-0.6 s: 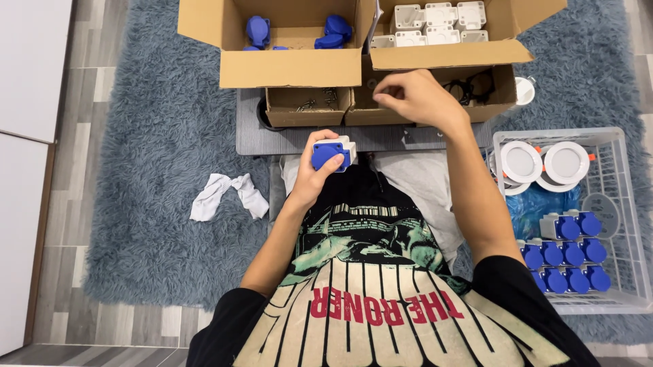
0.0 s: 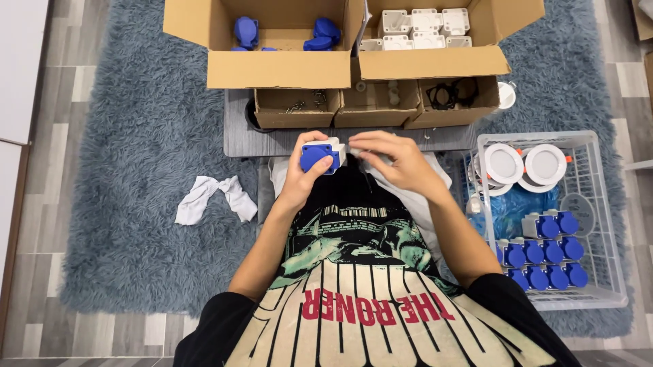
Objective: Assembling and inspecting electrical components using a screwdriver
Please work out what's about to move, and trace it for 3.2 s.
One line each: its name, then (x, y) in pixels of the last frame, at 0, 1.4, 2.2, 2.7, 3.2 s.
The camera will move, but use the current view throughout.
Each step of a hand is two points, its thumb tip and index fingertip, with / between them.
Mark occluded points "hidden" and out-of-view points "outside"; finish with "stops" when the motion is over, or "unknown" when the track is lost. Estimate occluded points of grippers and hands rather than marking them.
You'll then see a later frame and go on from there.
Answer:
blue and white electrical socket: (321, 156) (337, 160) (328, 148) (339, 140) (341, 133)
left hand: (331, 158)/(325, 137) (355, 175)/(338, 143) (346, 159)/(332, 134) (349, 154)/(336, 126) (357, 147)/(332, 117)
right hand: (362, 155)/(352, 146) (355, 150)/(353, 146) (348, 161)/(343, 172) (333, 185)/(334, 171) (338, 179)/(338, 166)

